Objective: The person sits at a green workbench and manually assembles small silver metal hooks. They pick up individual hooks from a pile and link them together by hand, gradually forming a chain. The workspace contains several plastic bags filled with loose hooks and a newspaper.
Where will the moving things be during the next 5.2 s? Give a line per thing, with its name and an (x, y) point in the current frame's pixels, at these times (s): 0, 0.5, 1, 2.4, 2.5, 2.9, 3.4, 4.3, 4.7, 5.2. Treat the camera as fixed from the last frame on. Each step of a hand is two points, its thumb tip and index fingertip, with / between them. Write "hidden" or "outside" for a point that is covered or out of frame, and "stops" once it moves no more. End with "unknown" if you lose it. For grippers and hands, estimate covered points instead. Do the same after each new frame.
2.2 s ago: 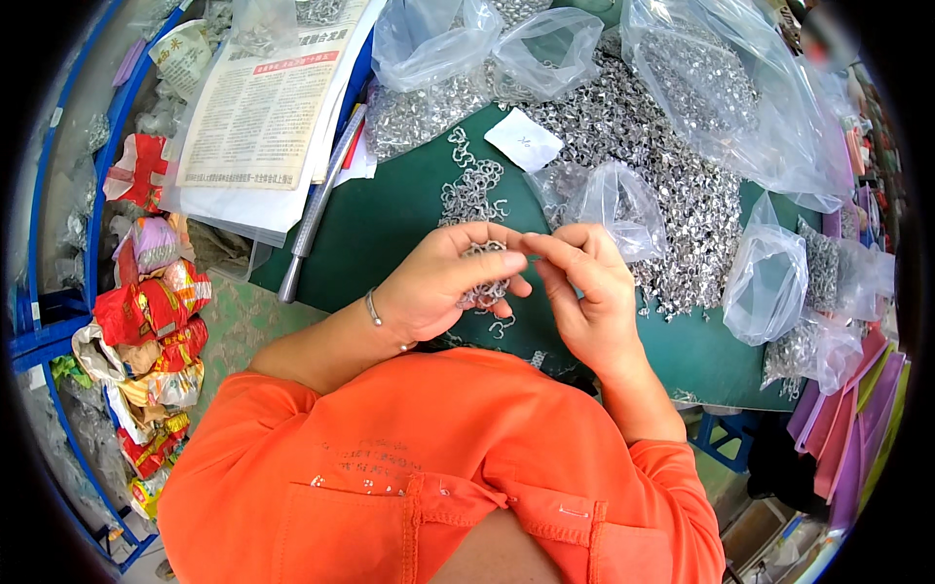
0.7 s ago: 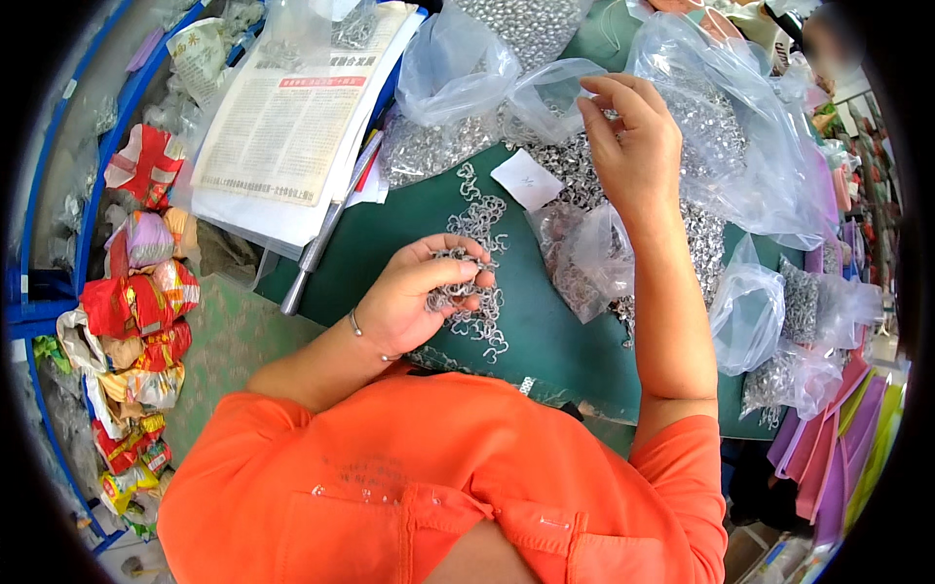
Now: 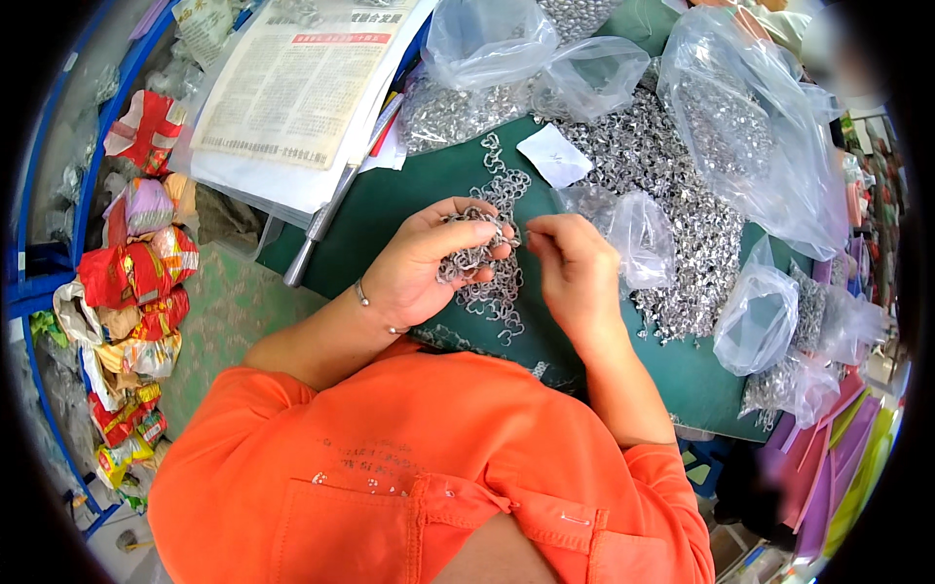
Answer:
handful of silver metal hooks: (472, 247) (493, 263) (492, 268) (496, 258) (493, 257) (493, 248) (501, 261) (494, 282) stops
small silver hook: (520, 238) (548, 270) (557, 282) hidden hidden hidden hidden hidden hidden hidden
small silver hook: hidden hidden hidden (547, 240) (580, 198) hidden hidden hidden hidden hidden
small silver hook: hidden hidden hidden hidden hidden hidden (546, 251) (539, 259) (544, 264) (556, 269)
left hand: (483, 221)/(490, 215) (514, 263)/(517, 239) (515, 272)/(518, 247) (515, 249)/(522, 230) (515, 250)/(520, 230) (508, 236)/(517, 219) (522, 245)/(536, 233) (514, 248)/(530, 251) (516, 251)/(529, 261) (514, 247)/(528, 259)
right hand: (542, 246)/(535, 232) (560, 271)/(560, 262) (569, 281)/(568, 269) (569, 234)/(572, 229) (595, 182)/(598, 174) (588, 140)/(585, 120) (549, 265)/(560, 255) (550, 278)/(550, 268) (564, 269)/(570, 260) (555, 277)/(583, 275)

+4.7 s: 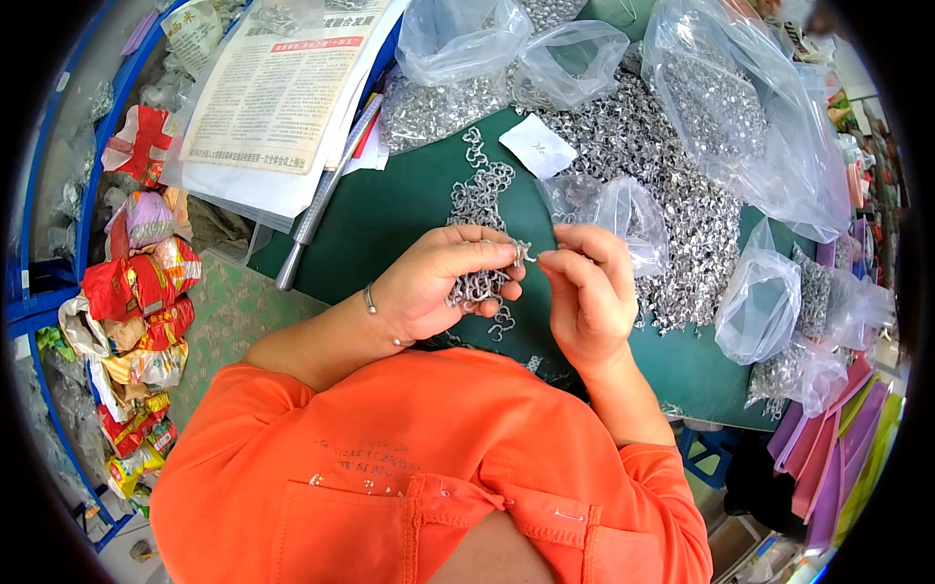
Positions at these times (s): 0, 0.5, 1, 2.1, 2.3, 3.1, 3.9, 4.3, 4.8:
small silver hook: hidden hidden hidden (541, 265) (533, 263) (538, 258) (524, 272) (525, 278) (561, 273)
left hand: (500, 244)/(514, 254) (497, 240)/(513, 251) (498, 241)/(510, 252) (517, 261)/(523, 260) (516, 259)/(521, 260) (513, 256)/(522, 256) (524, 291)/(521, 269) (524, 291)/(524, 272) (514, 261)/(521, 247)
right hand: (550, 261)/(553, 251) (541, 269)/(567, 265) (616, 240)/(623, 233) (541, 271)/(544, 256) (544, 273)/(550, 260) (543, 272)/(566, 258) (548, 284)/(544, 268) (543, 282)/(541, 267) (569, 276)/(578, 265)

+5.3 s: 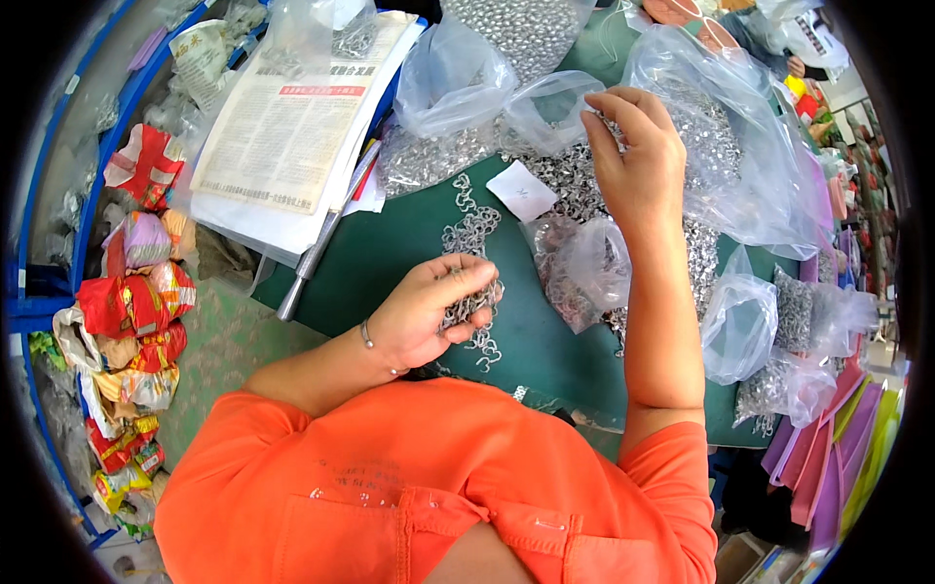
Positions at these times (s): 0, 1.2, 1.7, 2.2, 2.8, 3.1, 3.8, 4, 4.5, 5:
small silver hook: hidden (506, 292) (515, 296) (630, 257) hidden hidden hidden hidden hidden hidden
small silver hook: hidden hidden hidden hidden (517, 301) (520, 300) (618, 256) hidden hidden hidden
small silver hook: hidden hidden hidden hidden hidden hidden hidden (520, 300) (536, 301) (544, 302)
left hand: (478, 264)/(493, 274) (496, 295)/(502, 287) (492, 283)/(501, 283) (489, 286)/(502, 283) (493, 295)/(506, 279) (497, 295)/(510, 283) (501, 291)/(505, 286) (508, 300)/(513, 293) (496, 284)/(506, 281) (489, 285)/(500, 280)
right hand: (596, 119)/(599, 107) (516, 307)/(520, 295) (524, 310)/(529, 302) (634, 264)/(639, 253) (527, 308)/(532, 298) (534, 307)/(541, 298) (616, 270)/(619, 261) (536, 306)/(535, 290) (547, 302)/(547, 290) (556, 308)/(558, 300)

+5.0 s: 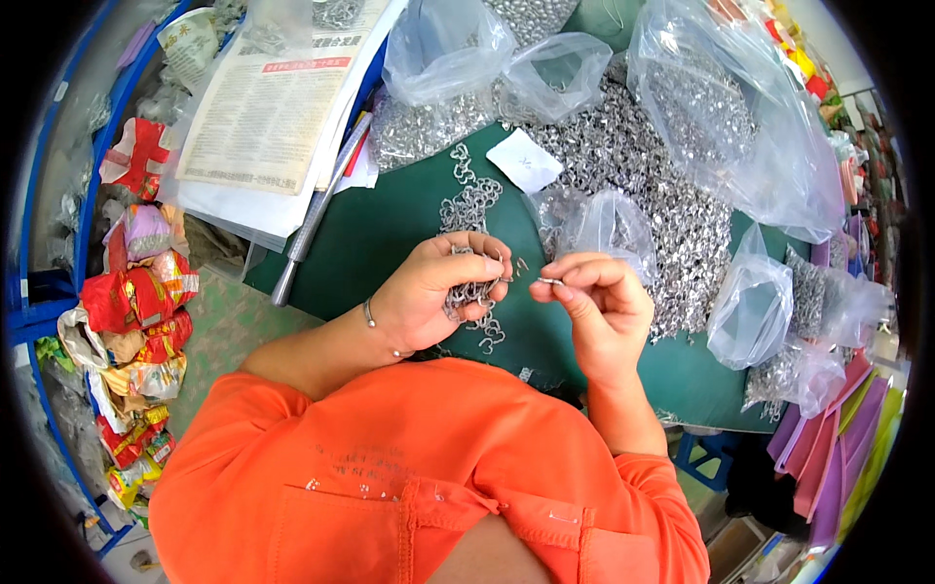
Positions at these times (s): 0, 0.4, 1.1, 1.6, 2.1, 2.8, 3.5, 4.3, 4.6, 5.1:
handful of silver metal hooks: (469, 285) (468, 279) (436, 261) (446, 267) (464, 271) (461, 264) (473, 273) (464, 280) (463, 281) (461, 265)
small silver hook: (549, 280) (578, 246) hidden hidden hidden hidden hidden hidden hidden hidden
small silver hook: (522, 266) (522, 266) (522, 266) (491, 247) (535, 283) (581, 62) hidden hidden hidden hidden
small silver hook: hidden hidden hidden hidden hidden hidden (510, 264) (516, 269) (517, 273) (599, 51)
left hand: (490, 262)/(502, 257) (490, 263)/(498, 252) (453, 233)/(455, 230) (463, 248)/(474, 236) (484, 243)/(498, 246) (468, 235)/(488, 232) (467, 232)/(505, 239) (494, 266)/(504, 263) (490, 266)/(501, 265) (487, 260)/(488, 244)
right hand: (563, 288)/(565, 279) (578, 249)/(585, 242) (540, 231)/(535, 216) (521, 276)/(507, 246) (531, 295)/(584, 235) (594, 83)/(592, 68) (521, 271)/(517, 256) (522, 273)/(531, 258) (521, 279)/(541, 258) (611, 61)/(605, 42)

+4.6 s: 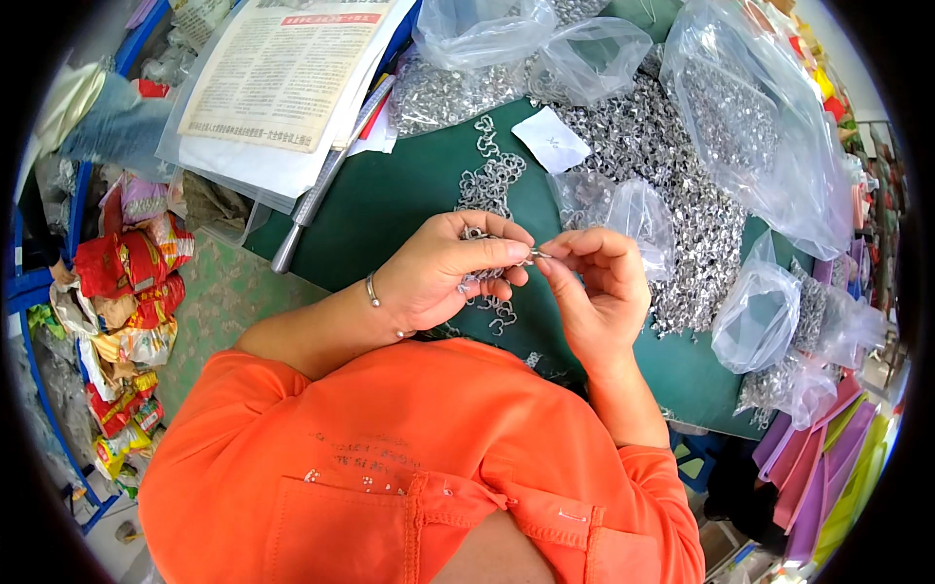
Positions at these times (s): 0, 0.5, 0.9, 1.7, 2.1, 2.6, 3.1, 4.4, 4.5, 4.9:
handful of silver metal hooks: (482, 258) (481, 242) (479, 240) (479, 248) (458, 252) (448, 233) (443, 237) (476, 239) (454, 248) (452, 245)
small pile of silver hooks: (491, 184) (491, 184) (491, 184) (491, 184) (491, 184) (484, 246) (490, 248) (514, 259) stops
small silver hook: (539, 254) (646, 40) hidden hidden hidden hidden hidden hidden hidden hidden
left hand: (513, 245)/(523, 245) (510, 238)/(511, 222) (501, 213)/(521, 210) (501, 211)/(518, 215) (482, 211)/(495, 219) (458, 192)/(478, 201) (458, 193)/(471, 205) (450, 185)/(483, 202) (460, 185)/(496, 203) (456, 194)/(477, 204)
right hand: (543, 261)/(566, 241) (657, 52)/(654, 33) (530, 230)/(527, 208) (580, 191)/(589, 185) (498, 130)/(504, 134) (504, 202)/(499, 190) (531, 216)/(515, 189) (490, 257)/(511, 216) (469, 277)/(471, 231) (501, 331)/(515, 321)

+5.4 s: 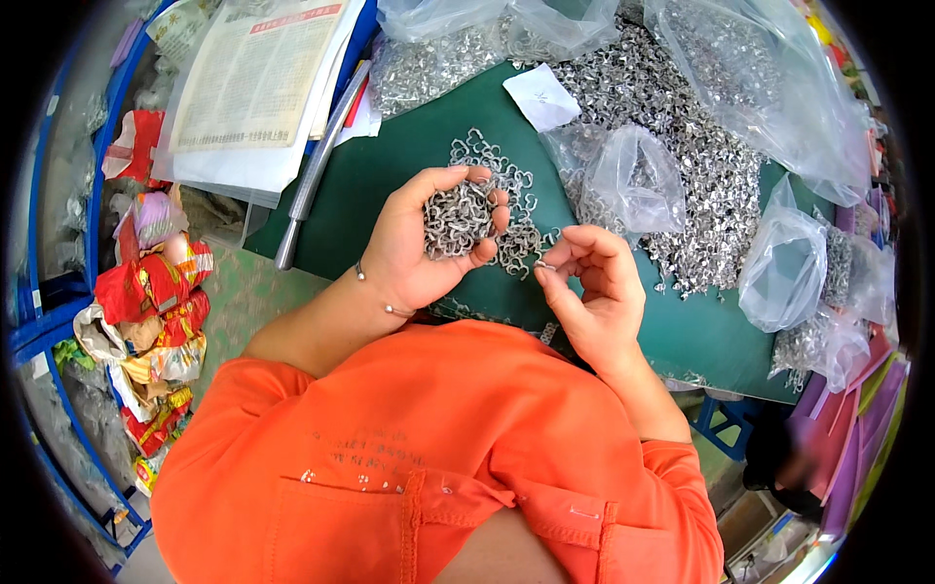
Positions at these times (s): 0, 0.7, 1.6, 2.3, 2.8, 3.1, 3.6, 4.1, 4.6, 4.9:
handful of silver metal hooks: (459, 218) (468, 211) (447, 201) (448, 189) (458, 210) (462, 212) (432, 214) (441, 213) (449, 219) (450, 219)
small silver hook: (544, 266) (568, 270) hidden hidden hidden hidden hidden hidden hidden hidden
small silver hook: hidden hidden hidden (529, 213) (553, 240) (555, 237) (609, 4) hidden hidden hidden
left hand: (453, 167)/(479, 171) (448, 162)/(491, 154) (425, 160)/(461, 149) (429, 153)/(456, 138) (446, 168)/(477, 160) (452, 168)/(482, 163) (425, 166)/(452, 163) (436, 168)/(465, 166) (444, 174)/(476, 173) (445, 172)/(476, 173)
right hand: (541, 274)/(557, 234) (564, 281)/(638, 239) (551, 107)/(545, 89) (536, 219)/(539, 206) (558, 245)/(568, 216) (561, 248)/(571, 227) (621, 10)/outside (568, 254)/(566, 231) (551, 254)/(549, 243) (557, 247)/(554, 239)

